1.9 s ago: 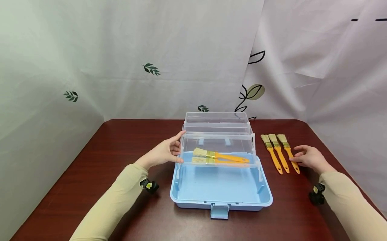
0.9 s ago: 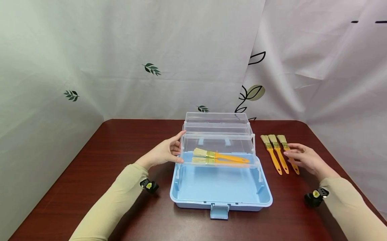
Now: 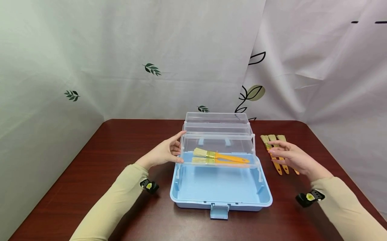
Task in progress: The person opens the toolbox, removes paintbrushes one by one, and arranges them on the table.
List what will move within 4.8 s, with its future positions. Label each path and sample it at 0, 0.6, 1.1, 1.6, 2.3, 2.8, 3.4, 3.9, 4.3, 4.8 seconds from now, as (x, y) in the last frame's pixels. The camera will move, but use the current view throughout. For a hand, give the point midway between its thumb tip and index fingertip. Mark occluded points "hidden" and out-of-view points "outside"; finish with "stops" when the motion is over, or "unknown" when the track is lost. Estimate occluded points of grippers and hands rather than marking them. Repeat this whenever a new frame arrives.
right hand: (269, 148) (252, 148) (243, 146) (230, 145) (219, 152) (220, 154) stops

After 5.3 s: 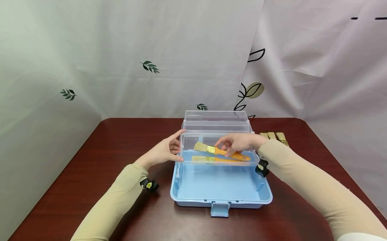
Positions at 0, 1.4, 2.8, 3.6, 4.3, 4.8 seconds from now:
paintbrush with orange handle: (221, 152) (220, 149) (234, 145) (252, 146) (269, 144) (280, 142)
right hand: (218, 154) (216, 151) (231, 147) (250, 147) (267, 143) (281, 140)

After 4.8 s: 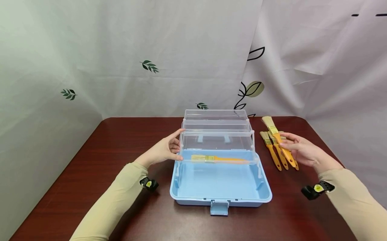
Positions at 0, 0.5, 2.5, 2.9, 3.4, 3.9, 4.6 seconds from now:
paintbrush with orange handle: (279, 141) (291, 142) (298, 148) (298, 149) (298, 149) (295, 147) (295, 147)
right hand: (280, 139) (290, 139) (299, 150) (299, 150) (300, 150) (299, 149) (292, 142)

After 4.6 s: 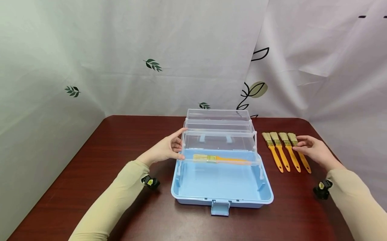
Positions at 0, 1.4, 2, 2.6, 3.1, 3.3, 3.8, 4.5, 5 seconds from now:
right hand: (295, 144) (268, 150) (260, 147) (249, 141) (233, 143) (228, 143) (222, 149) (220, 155) (219, 158)

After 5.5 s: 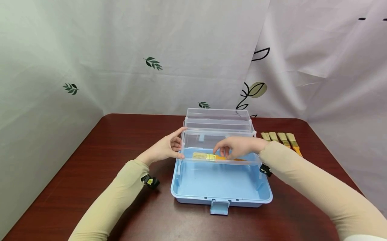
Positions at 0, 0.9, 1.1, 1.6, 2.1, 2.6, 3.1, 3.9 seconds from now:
paintbrush with orange handle: (221, 158) (222, 157) (222, 157) (221, 156) (221, 151) (219, 142) (226, 140) (247, 146)
right hand: (219, 159) (221, 160) (221, 159) (218, 158) (217, 153) (216, 144) (222, 140) (243, 146)

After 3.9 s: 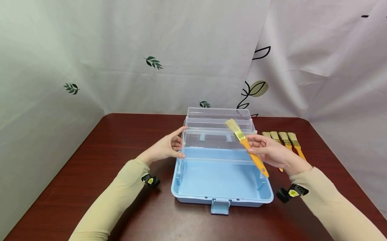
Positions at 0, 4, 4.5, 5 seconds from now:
paintbrush with orange handle: (247, 146) hidden (310, 152) (310, 152)

